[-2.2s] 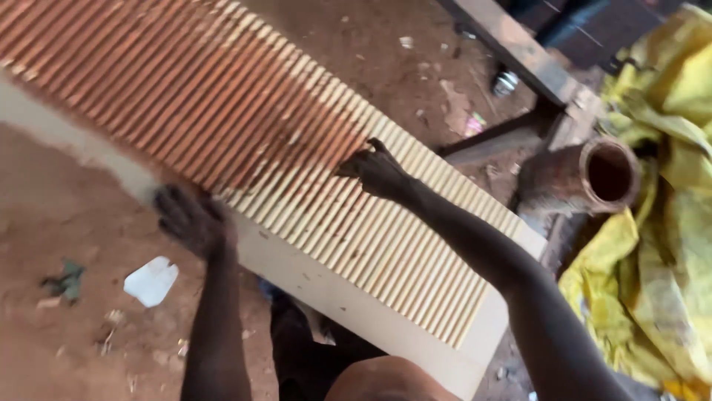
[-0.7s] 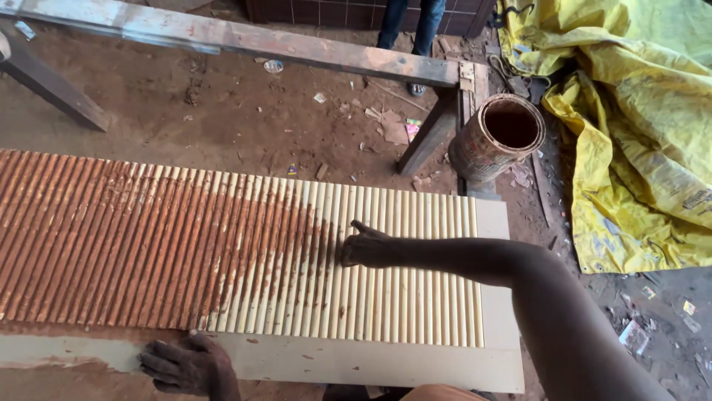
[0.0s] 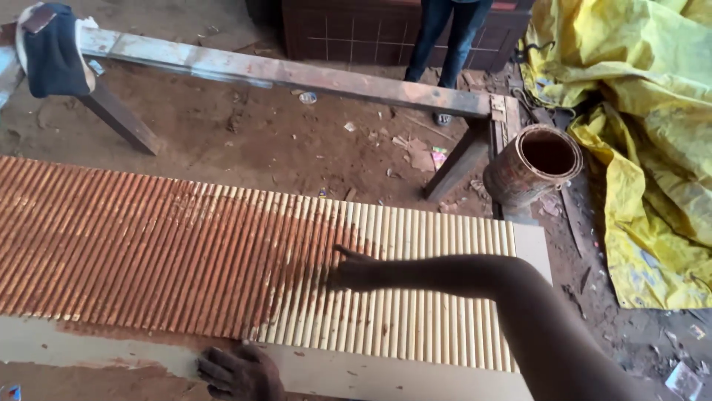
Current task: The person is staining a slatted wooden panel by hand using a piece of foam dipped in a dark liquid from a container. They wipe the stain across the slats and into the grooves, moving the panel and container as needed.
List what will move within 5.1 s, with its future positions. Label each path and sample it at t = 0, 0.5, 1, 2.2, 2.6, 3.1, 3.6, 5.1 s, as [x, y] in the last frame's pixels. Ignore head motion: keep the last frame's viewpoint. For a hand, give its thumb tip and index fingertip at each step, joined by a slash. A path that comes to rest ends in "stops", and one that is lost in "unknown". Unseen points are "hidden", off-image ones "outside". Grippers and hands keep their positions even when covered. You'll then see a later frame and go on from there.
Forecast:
small stain-soaked foam piece: [334, 280] [309, 267] [366, 248] [272, 281] [269, 280] [311, 280] [308, 290] [281, 314]
left hand: [244, 342]/[209, 350] [246, 342]/[211, 350] [228, 347]/[199, 359] [227, 355]/[196, 365] [230, 354]/[196, 367] [230, 354]/[197, 365] [229, 356]/[192, 367] [219, 353]/[178, 365]
right hand: [339, 282]/[326, 289] [311, 271]/[311, 274] [374, 248]/[360, 251] [292, 289]/[266, 294] [280, 283]/[265, 291] [316, 285]/[312, 288] [315, 294]/[302, 301] [304, 308]/[278, 320]

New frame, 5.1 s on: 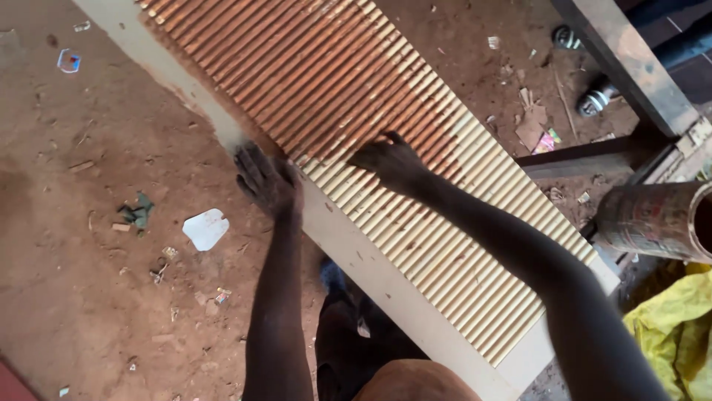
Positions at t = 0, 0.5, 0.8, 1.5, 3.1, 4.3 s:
small stain-soaked foam piece: [358, 159] [338, 138] [347, 150] [318, 145] [371, 219] [705, 212]
left hand: [288, 158]/[250, 145] [291, 160]/[252, 147] [286, 159]/[248, 148] [287, 152]/[257, 139] [297, 209]/[258, 206] unknown
right hand: [382, 168]/[354, 163] [354, 148]/[328, 145] [352, 155]/[335, 155] [348, 165]/[319, 154] [360, 230]/[351, 224] outside/[706, 204]

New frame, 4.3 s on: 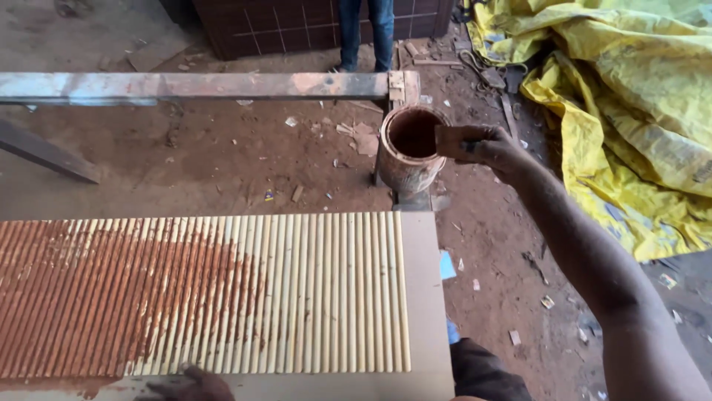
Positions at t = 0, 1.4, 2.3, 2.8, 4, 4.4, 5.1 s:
small stain-soaked foam piece: [452, 141] [414, 142] [401, 167] [395, 177] [321, 215] [324, 241] [311, 242]
right hand: [467, 149]/[451, 134] [426, 141]/[409, 144] [392, 183]/[389, 188] [392, 176]/[386, 183] [331, 227]/[318, 235] [361, 252]/[345, 247] [323, 249]/[311, 249]

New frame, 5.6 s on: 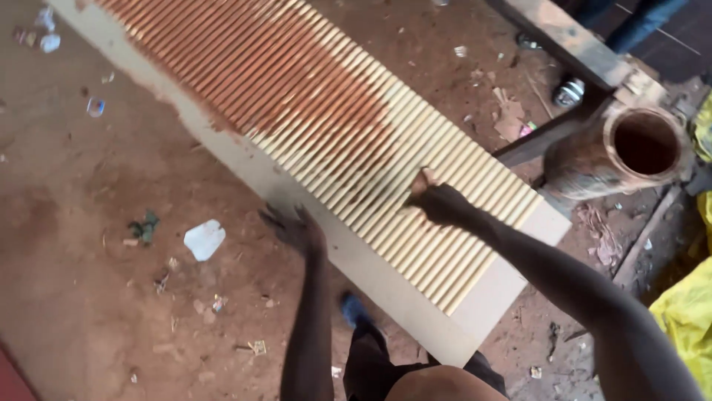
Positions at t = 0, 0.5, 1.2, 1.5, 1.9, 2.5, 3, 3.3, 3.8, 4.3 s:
small stain-soaked foam piece: [421, 187] [287, 111] [292, 103] [305, 132] [293, 120] [324, 134] [345, 156] [385, 189] [318, 112] [300, 92]
left hand: [303, 204]/[269, 204] [291, 163]/[261, 164] [290, 155]/[262, 157] [289, 154]/[261, 155] [287, 158]/[260, 159] [281, 159]/[256, 158] [282, 151]/[255, 152] [284, 151]/[256, 152] [280, 146]/[253, 150] [279, 142]/[252, 145]
right hand: [413, 204]/[402, 205] [314, 142]/[292, 132] [310, 110]/[286, 107] [324, 132]/[297, 133] [309, 125]/[288, 123] [333, 142]/[312, 136] [354, 162]/[336, 159] [398, 188]/[369, 186] [326, 116]/[302, 113] [313, 101]/[291, 100]

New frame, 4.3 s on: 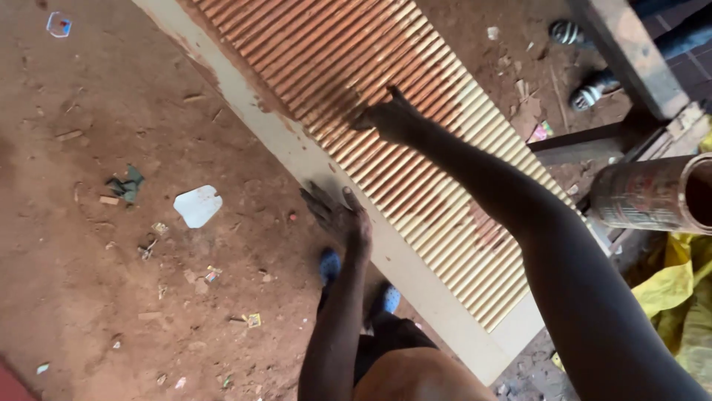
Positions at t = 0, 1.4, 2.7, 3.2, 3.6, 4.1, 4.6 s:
small stain-soaked foam piece: [360, 119] [381, 125] [441, 141] [439, 139] [494, 211] [488, 205] [437, 73]
left hand: [347, 189]/[310, 184] [341, 188]/[303, 181] [335, 170]/[295, 160] [322, 167]/[284, 157] [312, 165]/[273, 159] [315, 161]/[276, 154] [314, 174]/[276, 165]
right hand: [375, 131]/[350, 128] [396, 139]/[374, 135] [446, 148]/[423, 140] [451, 149]/[429, 143] [515, 223]/[486, 218] [502, 194]/[497, 205] [450, 89]/[439, 71]

